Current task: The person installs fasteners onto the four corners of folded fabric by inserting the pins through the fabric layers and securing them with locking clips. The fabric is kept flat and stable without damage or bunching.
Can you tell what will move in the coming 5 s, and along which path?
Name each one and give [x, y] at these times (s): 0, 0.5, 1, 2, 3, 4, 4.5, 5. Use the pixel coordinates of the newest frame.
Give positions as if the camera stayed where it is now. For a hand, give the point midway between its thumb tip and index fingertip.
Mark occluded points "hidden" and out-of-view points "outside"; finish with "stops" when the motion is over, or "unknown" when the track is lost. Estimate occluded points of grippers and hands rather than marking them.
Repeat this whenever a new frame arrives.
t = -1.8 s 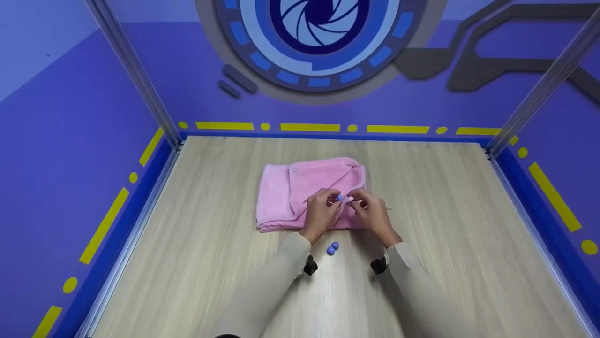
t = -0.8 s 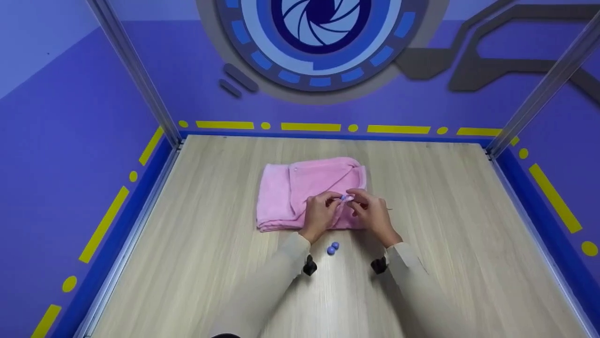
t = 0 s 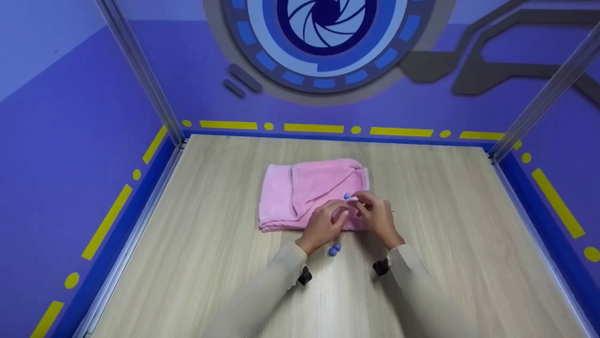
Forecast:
blue round locking clip: [347, 196] [347, 194] [344, 178] hidden hidden hidden hidden hidden
small white-headed pin: hidden hidden hidden [319, 163] hidden [303, 170] stops
left hand: [351, 213] [350, 209] [343, 194] [321, 176] [308, 179] [305, 183] stops
right hand: [355, 203] [355, 201] [366, 197] [369, 205] [379, 209] [390, 215] [391, 218] [394, 220]

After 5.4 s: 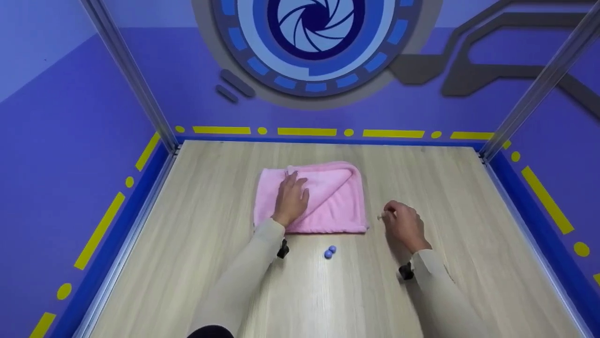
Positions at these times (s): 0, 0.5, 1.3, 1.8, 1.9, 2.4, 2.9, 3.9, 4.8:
small white-headed pin: [380, 217] [381, 215] [380, 214] [380, 214] [379, 214] [380, 210] [379, 205] [350, 199] [346, 197]
left hand: [310, 189] [343, 210] [362, 239] [361, 241] [361, 239] [360, 228] [354, 218] [346, 209] [345, 208]
right hand: [388, 216] [387, 214] [387, 213] [386, 213] [385, 213] [386, 210] [384, 207] [356, 203] [351, 198]

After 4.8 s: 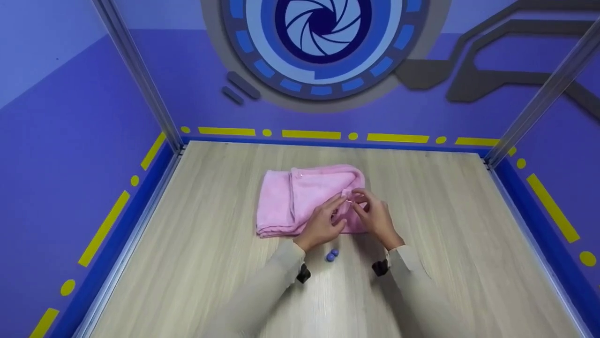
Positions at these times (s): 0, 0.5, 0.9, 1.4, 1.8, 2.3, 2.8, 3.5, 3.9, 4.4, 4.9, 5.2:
blue round locking clip: [335, 253] [335, 253] [335, 253] [335, 253] [335, 253] [335, 252] [335, 251] hidden hidden [330, 201] stops
left hand: [348, 211] [350, 213] [351, 213] [349, 213] [341, 222] [344, 255] [342, 256] [347, 234] [334, 204] [335, 201] [340, 201] [340, 201]

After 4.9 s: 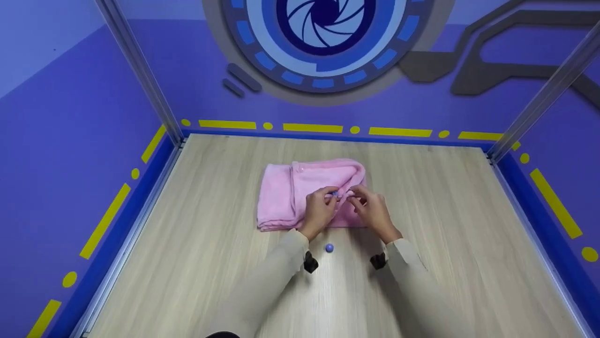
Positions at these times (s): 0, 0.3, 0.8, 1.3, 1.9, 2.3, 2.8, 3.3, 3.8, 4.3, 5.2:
left hand: [341, 196] [342, 196] [343, 197] [342, 196] [344, 197] [346, 200] [341, 210] [350, 211] [343, 199] [324, 183] [303, 179]
right hand: [351, 199] [351, 199] [351, 201] [351, 197] [350, 197] [350, 200] [351, 199] [350, 199] [357, 194] [361, 196] [364, 199]

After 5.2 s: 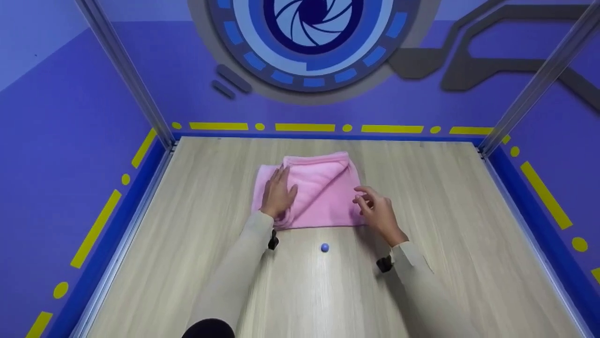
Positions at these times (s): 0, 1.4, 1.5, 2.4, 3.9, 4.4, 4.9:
left hand: [296, 179] [294, 188] [294, 189] [293, 193] [346, 222] [358, 237] [360, 236]
right hand: [358, 197] [380, 203] [381, 205] [378, 216] [386, 212] stops

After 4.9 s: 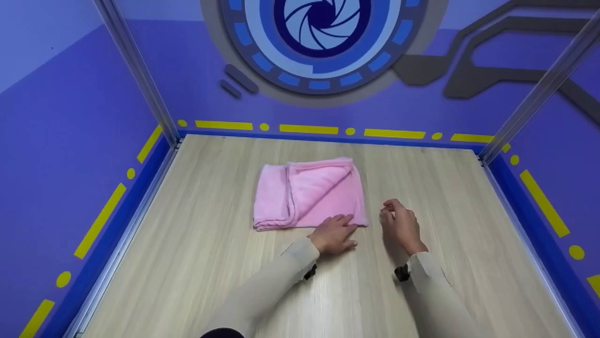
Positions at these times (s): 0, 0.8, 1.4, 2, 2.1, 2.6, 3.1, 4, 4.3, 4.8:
blue round locking clip: [325, 247] [325, 247] [325, 247] [325, 247] [325, 247] [325, 247] [325, 247] [326, 246] [328, 240] [327, 205]
small white-headed pin: [382, 208] [370, 206] [353, 202] [351, 202] [351, 202] hidden hidden hidden hidden hidden
left hand: [361, 237] [355, 213] [351, 209] [351, 210] [351, 210] [351, 211] [346, 212] [335, 253] [335, 242] [334, 207]
right hand: [387, 212] [373, 210] [357, 205] [354, 205] [353, 204] [352, 199] [354, 204] stops

